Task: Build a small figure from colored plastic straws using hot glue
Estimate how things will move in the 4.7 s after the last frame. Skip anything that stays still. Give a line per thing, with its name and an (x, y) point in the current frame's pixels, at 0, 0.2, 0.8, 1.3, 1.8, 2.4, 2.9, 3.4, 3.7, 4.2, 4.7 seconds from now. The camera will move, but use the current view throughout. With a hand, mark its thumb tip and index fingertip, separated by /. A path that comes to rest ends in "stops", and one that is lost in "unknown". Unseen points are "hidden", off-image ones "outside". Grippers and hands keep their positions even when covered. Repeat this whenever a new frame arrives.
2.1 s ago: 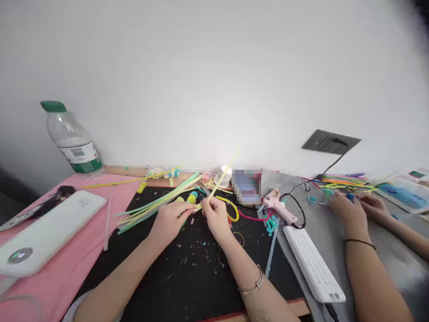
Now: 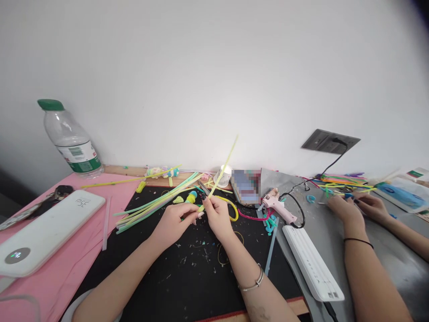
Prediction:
pale yellow pipe cleaner: (220, 176) (220, 176) (217, 176) (217, 187) (199, 174) (201, 168) (200, 159) (216, 183) (217, 183) (215, 183) (223, 190)
scissors with orange and yellow handles: (221, 205) (221, 205) (221, 205) (221, 205) (221, 205) (218, 201) (223, 206) (218, 215) (219, 215) (219, 218) (219, 207)
left hand: (201, 213)/(200, 219) (198, 211)/(199, 220) (197, 210)/(200, 214) (196, 210)/(200, 212) (193, 202)/(192, 206) (186, 199)/(187, 200) (180, 192)/(180, 192) (192, 200)/(193, 203) (194, 202)/(194, 206) (196, 204)/(195, 210) (200, 209)/(205, 205)
right hand: (205, 197)/(209, 211) (204, 198)/(208, 211) (202, 198)/(204, 212) (203, 198)/(205, 213) (219, 194)/(220, 199) (230, 218)/(231, 212) (221, 218)/(234, 217) (215, 227)/(229, 223) (216, 227)/(228, 224) (222, 228)/(232, 226) (209, 216)/(210, 215)

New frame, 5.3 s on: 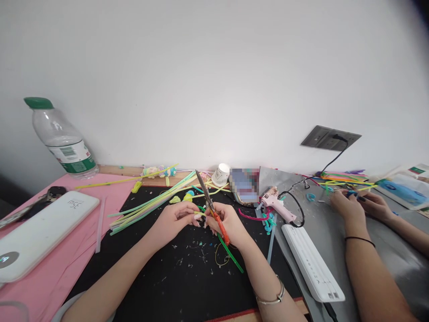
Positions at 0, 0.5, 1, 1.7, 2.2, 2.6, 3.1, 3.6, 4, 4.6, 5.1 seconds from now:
short folded yellow pipe cleaner piece: (200, 217) (193, 201) (195, 205) (198, 217) (199, 220) (200, 223) (203, 220) (203, 218) (197, 206) (193, 200) (188, 194)
scissors with orange and yellow handles: (213, 210) (220, 203) (212, 204) stops
left hand: (199, 215)/(200, 214) (191, 200)/(192, 203) (193, 204)/(192, 208) (200, 212)/(196, 219) (199, 215)/(196, 223) (203, 224)/(198, 231) (201, 219)/(199, 227) (199, 215)/(200, 224) (194, 204)/(193, 209) (188, 200)/(189, 204) (187, 199)/(189, 203)
right hand: (204, 219)/(207, 219) (210, 208)/(213, 208) (216, 205)/(211, 200) (204, 215)/(205, 220) (203, 217)/(206, 221) (207, 213)/(209, 218) (211, 208)/(213, 215) (214, 202)/(210, 211) (224, 197)/(223, 193) (275, 204)/(277, 196) (273, 206)/(282, 200)

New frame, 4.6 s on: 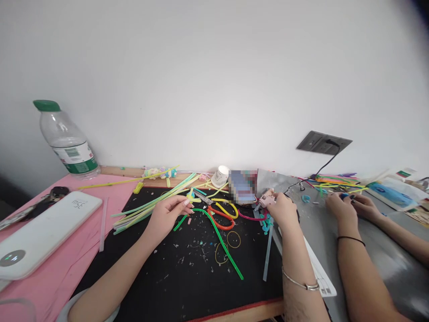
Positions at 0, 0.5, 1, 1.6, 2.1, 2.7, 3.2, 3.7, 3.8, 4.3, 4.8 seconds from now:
short folded yellow pipe cleaner piece: (194, 200) (189, 195) (189, 195) (194, 202) (194, 202) (190, 196) (187, 194) (189, 195) (188, 193) (192, 198) (185, 192)
pink hot glue gun: (270, 199) (270, 197) (249, 190) (223, 205) (224, 205) (227, 202) (261, 190) (270, 191) (272, 201) stops
right hand: (272, 205)/(273, 197) (270, 207)/(278, 201) (239, 197)/(236, 194) (218, 212)/(215, 213) (220, 212)/(217, 213) (223, 209)/(220, 210) (256, 196)/(256, 189) (257, 195)/(257, 192) (241, 189)/(249, 182) (233, 186)/(245, 177) (202, 200)/(203, 189)

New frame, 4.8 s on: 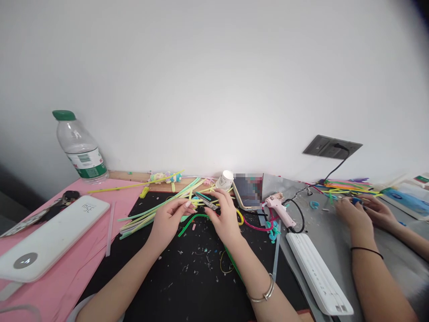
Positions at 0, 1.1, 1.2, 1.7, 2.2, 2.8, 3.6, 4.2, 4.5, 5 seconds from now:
short folded yellow pipe cleaner piece: (190, 198) (200, 209) (200, 209) (200, 209) (199, 209) (199, 211) stops
left hand: (190, 203)/(192, 206) (196, 208)/(197, 211) (196, 207)/(197, 210) (197, 208)/(198, 212) (198, 209)/(198, 213) (194, 212)/(200, 210) (190, 212)/(196, 214) (191, 212)/(197, 215) (191, 211)/(195, 215) (189, 212)/(192, 215)
right hand: (208, 206)/(209, 194) (202, 213)/(200, 202) (203, 212)/(200, 204) (206, 209)/(202, 207) (206, 209)/(202, 209) (205, 210)/(202, 212) (203, 211)/(202, 214) (204, 211)/(202, 215) (202, 209)/(200, 213) (203, 209)/(199, 212)

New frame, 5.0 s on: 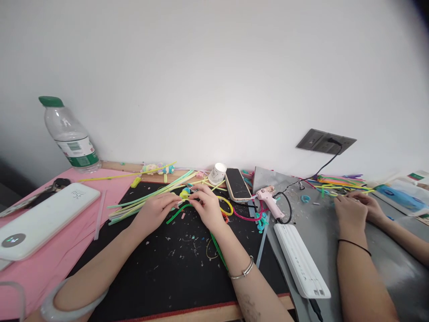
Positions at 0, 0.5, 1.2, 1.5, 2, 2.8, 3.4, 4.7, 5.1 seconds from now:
short folded yellow pipe cleaner piece: (184, 202) (185, 202) (186, 202) (187, 203) (183, 211) (180, 206) stops
pink hot glue gun: (269, 199) (269, 199) (269, 199) (269, 199) (269, 199) (269, 199) (264, 194) (247, 183) (216, 195)
green, yellow and blue pipe cleaner figure: (184, 193) (184, 193) (184, 193) (184, 193) (180, 198) (166, 178) (177, 187) (182, 190) (184, 192)
left hand: (177, 202)/(181, 205) (177, 200)/(183, 204) (180, 201)/(184, 206) (182, 201)/(186, 203) (180, 203)/(182, 192) (167, 184)/(160, 175) (179, 191)/(176, 182) (184, 196)/(183, 186) (184, 197)/(185, 188)
right hand: (192, 199)/(188, 201) (192, 200)/(188, 201) (194, 201)/(190, 203) (194, 200)/(190, 202) (189, 210)/(189, 211) (219, 188)/(217, 193) (262, 194)/(266, 188) (236, 189)/(234, 181) (211, 203)/(211, 204)

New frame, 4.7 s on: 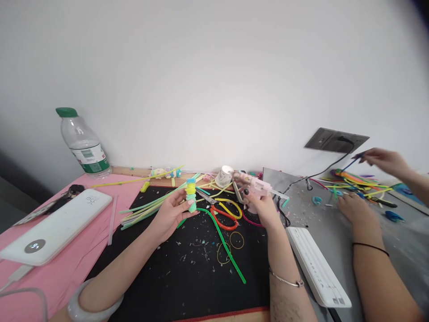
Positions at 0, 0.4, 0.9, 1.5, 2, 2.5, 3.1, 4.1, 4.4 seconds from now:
pink hot glue gun: (256, 186) (226, 198) (234, 195) (224, 199) (225, 197) (225, 197) (252, 187) (273, 200) (273, 200)
green, yellow and blue pipe cleaner figure: (191, 194) (193, 196) (190, 192) (192, 195) (192, 195) (192, 194) (188, 192) (177, 184) (176, 185)
left hand: (193, 200)/(191, 189) (193, 201)/(194, 192) (186, 193)/(191, 191) (192, 198)/(193, 194) (193, 199)/(193, 196) (192, 198)/(192, 195) (188, 195)/(187, 191) (178, 189)/(176, 187) (178, 188)/(176, 186)
right hand: (245, 192)/(242, 184) (220, 207)/(220, 207) (225, 201)/(226, 204) (218, 207)/(223, 211) (220, 206)/(223, 206) (219, 206)/(220, 206) (244, 190)/(244, 190) (225, 196)/(218, 194) (189, 210)/(188, 213)

